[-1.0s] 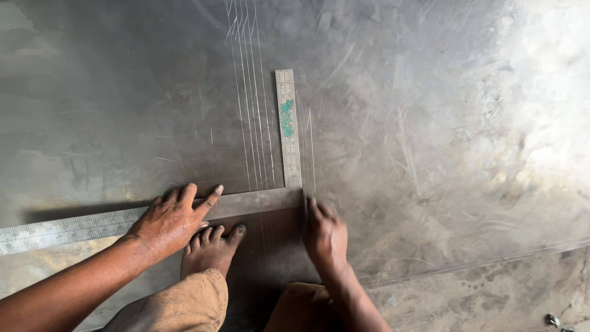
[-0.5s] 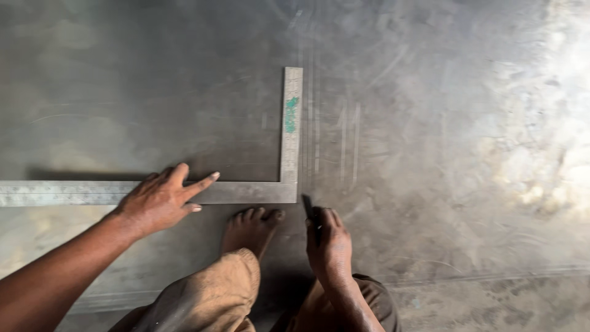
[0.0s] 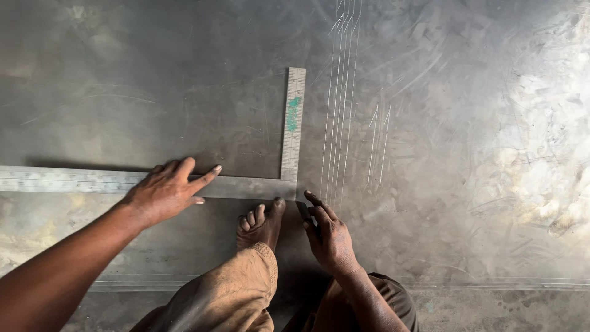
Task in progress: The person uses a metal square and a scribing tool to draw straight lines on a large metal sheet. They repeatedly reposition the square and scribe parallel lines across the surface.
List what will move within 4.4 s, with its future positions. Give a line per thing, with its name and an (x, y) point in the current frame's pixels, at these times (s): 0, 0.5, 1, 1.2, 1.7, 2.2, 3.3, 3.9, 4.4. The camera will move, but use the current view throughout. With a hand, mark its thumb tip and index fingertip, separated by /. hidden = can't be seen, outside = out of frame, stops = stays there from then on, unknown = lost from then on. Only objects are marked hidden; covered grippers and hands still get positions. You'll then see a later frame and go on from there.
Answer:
dark scribing tool: (304, 212) (292, 222) (291, 219) (292, 220) (298, 215) (315, 205) (307, 135) (303, 199) (283, 213)
left hand: (199, 204)/(221, 173) (196, 204)/(216, 173) (196, 204)/(216, 172) (197, 204)/(214, 174) (202, 203)/(218, 176) (203, 203)/(221, 174) (203, 204)/(221, 176) (199, 203)/(219, 174) (190, 201)/(208, 172)
right hand: (307, 225)/(308, 211) (298, 231)/(296, 219) (298, 231)/(296, 214) (298, 231)/(296, 215) (303, 226)/(302, 213) (316, 216)/(320, 205) (309, 151)/(316, 128) (305, 214)/(307, 202) (289, 220)/(282, 208)

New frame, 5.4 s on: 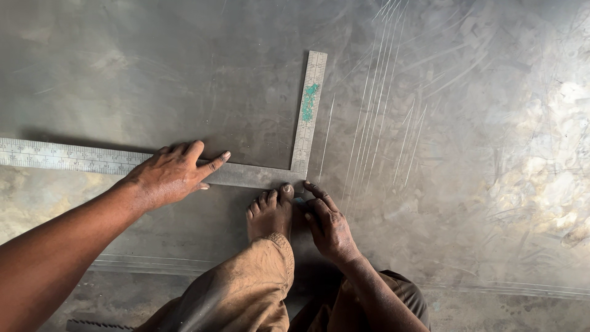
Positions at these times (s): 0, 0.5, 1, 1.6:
dark scribing tool: (301, 205) (302, 203) (330, 156) (320, 117)
right hand: (308, 214)/(301, 201) (309, 214)/(303, 201) (329, 165)/(333, 156) (322, 128)/(323, 123)

